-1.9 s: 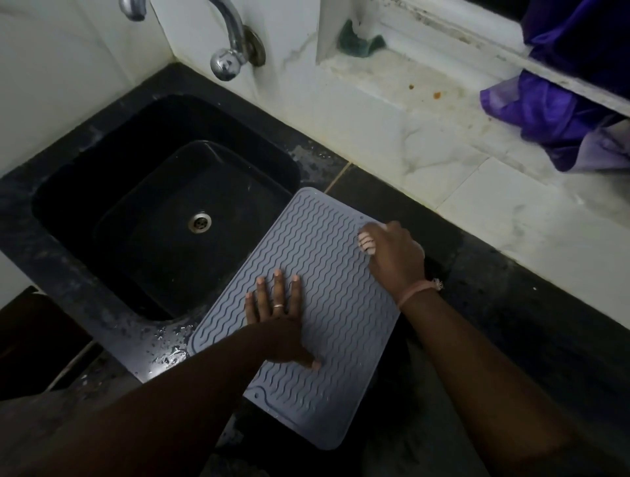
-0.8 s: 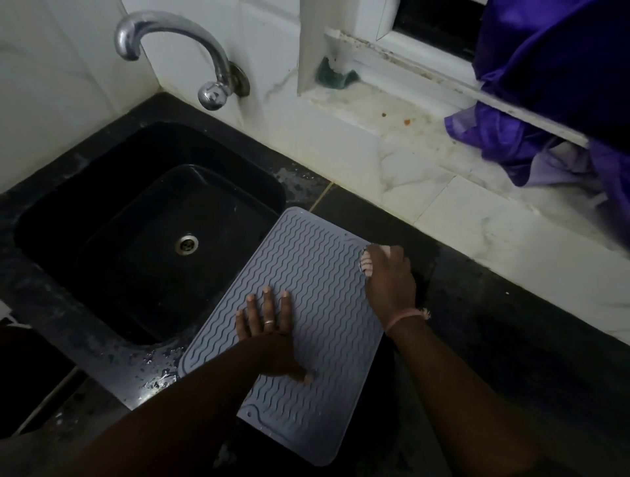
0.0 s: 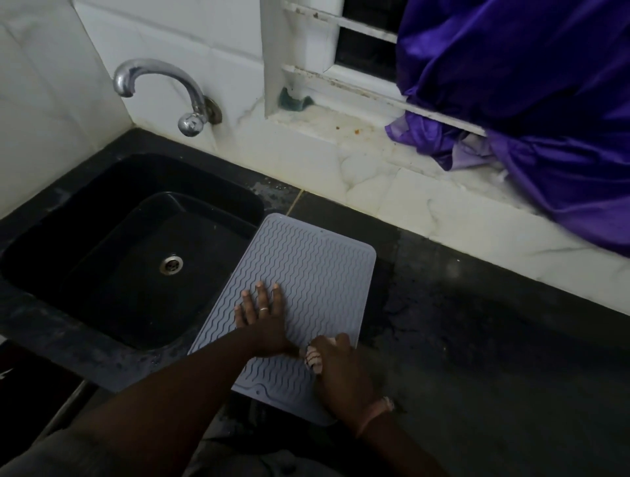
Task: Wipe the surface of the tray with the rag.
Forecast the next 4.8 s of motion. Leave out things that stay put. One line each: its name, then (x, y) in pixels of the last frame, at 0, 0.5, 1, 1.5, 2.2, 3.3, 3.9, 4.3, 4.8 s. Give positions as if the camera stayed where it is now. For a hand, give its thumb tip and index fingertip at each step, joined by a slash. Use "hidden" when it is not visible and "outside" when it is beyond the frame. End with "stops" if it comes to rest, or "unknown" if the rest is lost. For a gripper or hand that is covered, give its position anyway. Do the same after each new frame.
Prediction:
small checked rag: (315, 358) (303, 330) (289, 328) (261, 381) (235, 376) (304, 300) (264, 316) (261, 311) (313, 253)
left hand: (303, 354)/(277, 284) (240, 344)/(248, 312) (229, 361)/(244, 314) (227, 359)/(234, 313) (208, 359)/(206, 352) (209, 364)/(208, 346) (229, 365)/(230, 306) (236, 369)/(243, 283) (236, 366)/(246, 281)
right hand: (319, 366)/(313, 354) (305, 346)/(306, 320) (288, 345)/(285, 321) (265, 397)/(256, 364) (239, 389)/(233, 362) (308, 313)/(301, 290) (260, 325)/(274, 291) (257, 324)/(257, 295) (324, 265)/(318, 234)

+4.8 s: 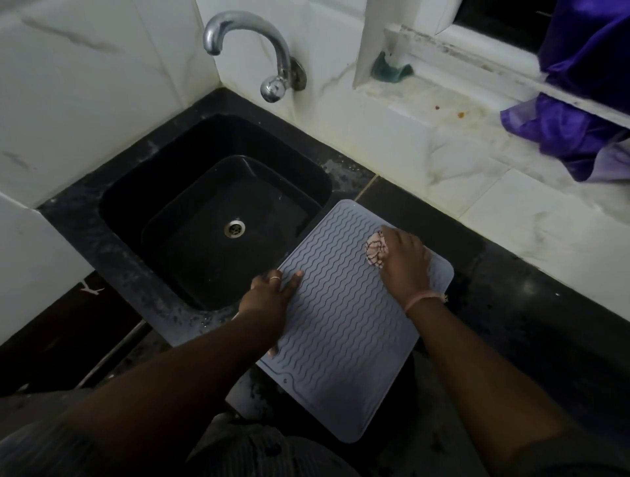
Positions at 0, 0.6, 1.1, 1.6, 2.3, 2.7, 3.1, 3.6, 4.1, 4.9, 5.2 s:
small checked rag: (376, 249) (361, 260) (339, 281) (359, 259) (302, 359) (315, 333) (268, 329) (234, 328) (259, 369) (243, 355) (284, 392)
left hand: (276, 349)/(300, 266) (279, 346)/(304, 265) (279, 345)/(302, 264) (276, 345)/(301, 265) (275, 352)/(295, 274) (238, 318)/(240, 315) (224, 324)/(232, 316) (222, 341)/(226, 334) (223, 350)/(225, 313) (219, 351)/(220, 315) (221, 353)/(221, 316)
right hand: (385, 265)/(386, 230) (355, 270)/(368, 251) (334, 289)/(340, 266) (352, 266)/(369, 252) (297, 365)/(298, 355) (313, 344)/(320, 327) (268, 341)/(261, 318) (235, 339)/(233, 329) (268, 375)/(256, 365) (251, 363)/(240, 352) (292, 403)/(275, 395)

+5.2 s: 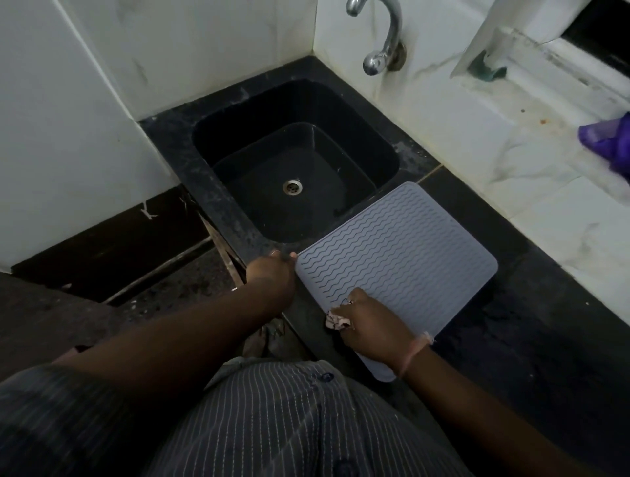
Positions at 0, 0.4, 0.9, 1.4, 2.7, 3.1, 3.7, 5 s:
small checked rag: (339, 320) (336, 302) (351, 339) (358, 344) (359, 349) (357, 333) (317, 304) (330, 314)
left hand: (289, 276)/(292, 247) (314, 298)/(314, 265) (326, 306)/(317, 267) (339, 309)/(335, 266) (347, 320)/(335, 266) (333, 294)/(332, 264) (304, 268)/(303, 265) (292, 253)/(297, 246)
right hand: (345, 330)/(329, 321) (330, 312)/(325, 301) (354, 343)/(343, 337) (353, 353)/(350, 338) (362, 361)/(366, 355) (359, 342)/(363, 339) (325, 306)/(322, 300) (337, 321)/(329, 313)

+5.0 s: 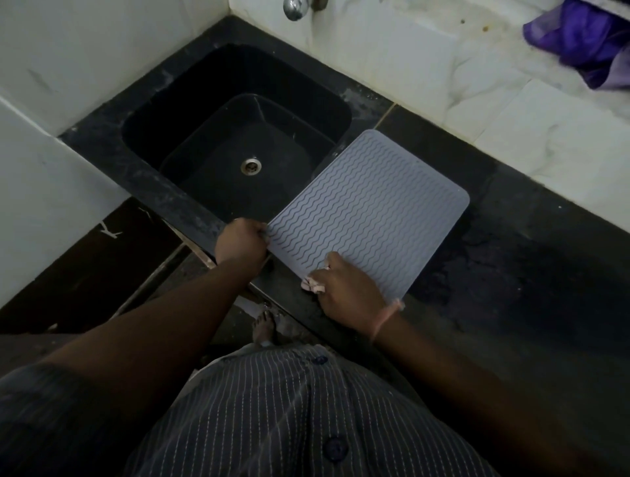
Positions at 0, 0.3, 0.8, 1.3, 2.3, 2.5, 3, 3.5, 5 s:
small checked rag: (314, 284) (336, 305) (363, 323) (387, 321) (405, 285) (408, 279) (427, 266) (402, 286) (440, 226)
left hand: (262, 234)/(266, 226) (265, 234)/(270, 229) (328, 279)/(330, 250) (363, 313)/(369, 259) (360, 309)/(390, 268) (363, 312)/(390, 266) (365, 313)/(398, 257) (388, 288)/(414, 233) (427, 249)/(439, 196)
right hand: (322, 290)/(314, 284) (340, 308)/(334, 307) (366, 330)/(367, 332) (382, 327)/(389, 328) (410, 294)/(408, 293) (411, 287)/(412, 287) (431, 276)/(430, 270) (400, 291)/(405, 289) (443, 223)/(443, 222)

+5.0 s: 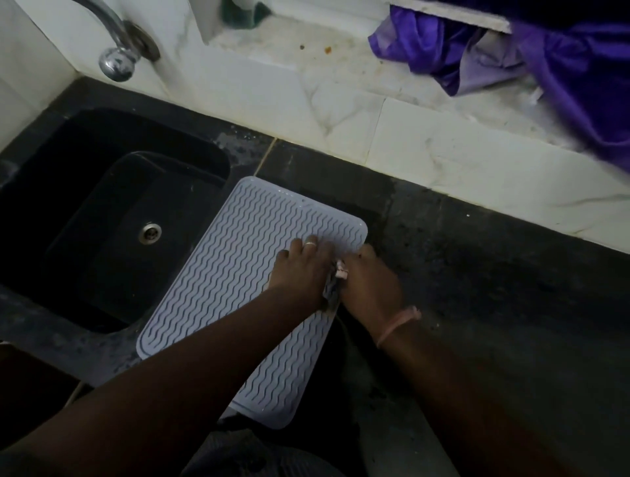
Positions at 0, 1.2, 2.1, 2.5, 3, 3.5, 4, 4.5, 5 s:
small checked rag: (338, 275) (311, 211) (325, 213) (320, 210) (278, 193) (229, 171) (286, 198) (259, 193) (224, 211)
left hand: (327, 306)/(329, 241) (300, 222)/(291, 197) (299, 224)/(289, 199) (292, 220)/(287, 199) (249, 218)/(239, 200) (254, 228)/(235, 210) (249, 214)/(226, 195) (231, 221)/(219, 204) (204, 265)/(192, 234)
right hand: (338, 273)/(341, 269) (320, 216)/(319, 210) (327, 218)/(328, 212) (320, 207)/(326, 203) (276, 193)/(284, 193) (228, 167)/(234, 163) (286, 191)/(290, 196) (255, 177)/(263, 179) (228, 211)/(229, 207)

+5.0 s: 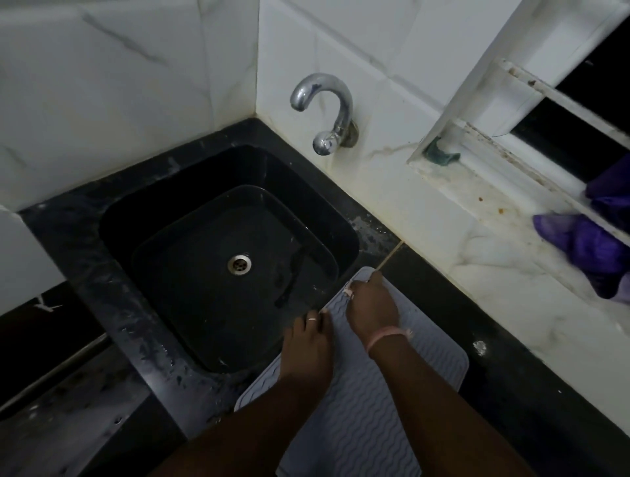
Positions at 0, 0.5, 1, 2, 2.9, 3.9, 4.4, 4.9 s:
small checked rag: (350, 292) (344, 298) (289, 354) (270, 389) (327, 404) (376, 376) (409, 366) (339, 463)
left hand: (325, 341)/(322, 304) (278, 377)/(289, 349) (266, 388)/(283, 347) (257, 395)/(260, 381) (304, 406)/(311, 365) (300, 423)/(312, 362) stops
right hand: (357, 296)/(354, 289) (354, 301)/(344, 291) (294, 360)/(290, 355) (276, 397)/(270, 390) (326, 416)/(331, 373) (381, 389)/(373, 383) (416, 377)/(411, 358) (342, 467)/(341, 441)

